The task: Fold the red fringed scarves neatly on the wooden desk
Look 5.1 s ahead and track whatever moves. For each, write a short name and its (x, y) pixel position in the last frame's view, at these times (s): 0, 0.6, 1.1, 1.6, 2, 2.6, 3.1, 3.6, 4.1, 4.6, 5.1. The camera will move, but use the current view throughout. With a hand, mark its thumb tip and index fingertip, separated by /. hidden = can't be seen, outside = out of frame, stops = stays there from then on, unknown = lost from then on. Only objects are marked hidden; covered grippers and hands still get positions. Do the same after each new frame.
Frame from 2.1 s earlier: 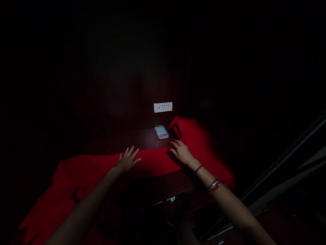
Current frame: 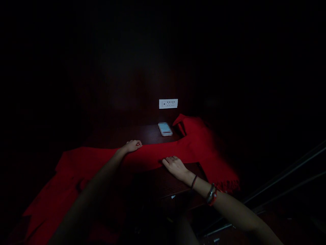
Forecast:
red fringed scarf: (120, 162) (132, 156) (153, 151) (155, 151) (152, 149) (148, 150) (143, 153) (141, 154) (146, 154) (144, 152) (145, 151)
left hand: (142, 146)/(141, 147) (156, 133)/(156, 136) (206, 118)/(206, 120) (190, 131)/(190, 127) (152, 166)/(158, 158) (125, 157)/(130, 149) (105, 177)/(106, 162) (101, 162)/(105, 146) (130, 168)/(138, 162) (155, 162)/(158, 162) (153, 160)/(156, 162)
right hand: (167, 165)/(162, 162) (176, 155)/(173, 154) (232, 141)/(226, 138) (213, 148)/(211, 147) (187, 161)/(184, 159) (192, 156)/(191, 156) (153, 162)/(149, 162) (160, 164)/(155, 163) (178, 160)/(174, 158) (178, 160)/(176, 161) (179, 157)/(177, 158)

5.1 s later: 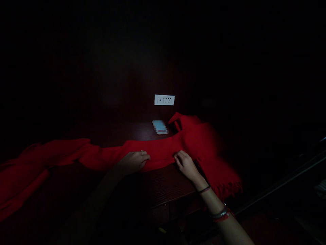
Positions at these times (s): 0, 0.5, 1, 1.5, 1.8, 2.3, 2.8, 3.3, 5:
red fringed scarf: (137, 149) (137, 149) (139, 150) (137, 152) (137, 151) (136, 151) (138, 152) (138, 153) (141, 157)
left hand: (146, 161)/(149, 162) (150, 158)/(150, 160) (151, 164)/(149, 165) (148, 170)/(148, 170) (143, 166)/(145, 169) (159, 166)/(164, 162) (167, 163)/(171, 161) (164, 162)/(166, 164) (153, 141)/(153, 138)
right hand: (176, 157)/(174, 158) (168, 164)/(168, 160) (174, 163)/(171, 162) (185, 164)/(181, 162) (187, 161)/(185, 159) (188, 161)/(187, 161) (185, 159)/(186, 159) (185, 164)/(183, 162) (176, 161)/(174, 159)

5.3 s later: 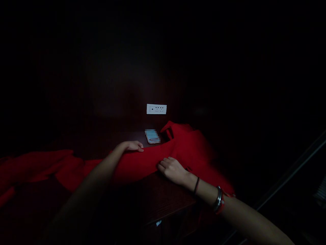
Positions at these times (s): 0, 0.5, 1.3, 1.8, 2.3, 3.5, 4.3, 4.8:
red fringed scarf: (132, 165) (132, 165) (125, 170) (124, 169) (123, 170) (126, 170) (128, 171) (124, 172)
left hand: (144, 151)/(143, 152) (142, 149)/(142, 150) (105, 185)/(115, 171) (113, 189)/(117, 189) (103, 185)/(113, 184) (120, 189)/(122, 170) (126, 171)/(122, 159) (109, 197)/(118, 185)
right hand: (161, 169)/(160, 168) (160, 171)/(160, 173) (162, 176)/(159, 174) (146, 181)/(147, 180) (146, 178)/(146, 178) (154, 171)/(154, 161) (148, 160)/(154, 152) (139, 189)/(136, 176)

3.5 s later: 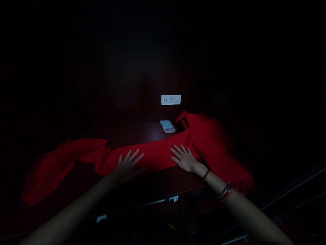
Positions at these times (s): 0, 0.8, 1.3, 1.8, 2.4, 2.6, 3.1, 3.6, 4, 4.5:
red fringed scarf: (148, 155) (149, 156) (147, 156) (143, 157) (142, 157) (142, 156) (141, 159) (142, 159) (144, 159) (148, 157)
left hand: (144, 169)/(144, 155) (147, 156)/(143, 146) (137, 174)/(142, 166) (120, 174)/(129, 173) (125, 174)/(125, 178) (135, 164)/(138, 158) (138, 178)/(143, 164) (131, 187)/(141, 176) (135, 174)/(141, 163) (138, 162)/(139, 152)
right hand: (172, 157)/(171, 148) (166, 148)/(170, 141) (160, 170)/(156, 160) (149, 173)/(150, 172) (152, 174)/(150, 174) (152, 170)/(148, 168) (154, 171)/(153, 171) (154, 174)/(152, 173) (154, 172)/(151, 161) (167, 155)/(167, 147)

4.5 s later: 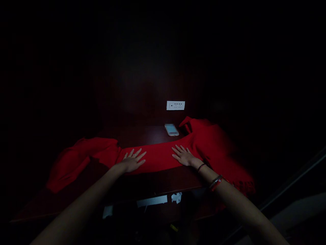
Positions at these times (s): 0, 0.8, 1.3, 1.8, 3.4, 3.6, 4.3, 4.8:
red fringed scarf: (154, 157) (156, 155) (155, 146) (169, 150) (156, 157) (158, 154) (160, 150) (162, 150)
left hand: (145, 161)/(145, 152) (154, 146)/(153, 146) (159, 132)/(159, 132) (214, 121)/(216, 119) (122, 164)/(130, 149) (129, 158)/(141, 151) (138, 156)/(141, 155) (137, 145)/(138, 145)
right hand: (171, 155)/(172, 148) (174, 162)/(171, 162) (180, 148)/(175, 144) (238, 144)/(229, 138) (192, 158)/(184, 153) (190, 154)/(186, 153) (193, 158)/(188, 158) (192, 156)/(192, 156)

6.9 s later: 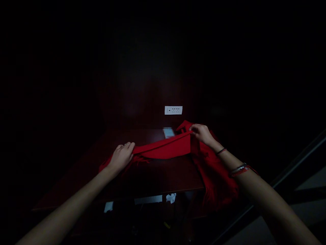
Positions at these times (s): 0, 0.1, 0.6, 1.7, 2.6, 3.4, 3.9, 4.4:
red fringed scarf: (162, 149) (162, 149) (166, 162) (161, 148) (165, 158) (164, 169) (162, 160) (161, 159)
left hand: (130, 151)/(133, 147) (132, 154)/(134, 150) (150, 171)/(154, 167) (134, 139)/(138, 141) (128, 163)/(133, 162) (150, 156)/(149, 151) (135, 145)/(136, 142) (118, 155)/(115, 155)
right hand: (192, 132)/(189, 132) (191, 134)/(189, 134) (191, 133)/(187, 133) (185, 154)/(181, 149) (207, 151)/(205, 151) (194, 164)/(187, 155) (200, 147)/(201, 138) (200, 147)/(202, 137)

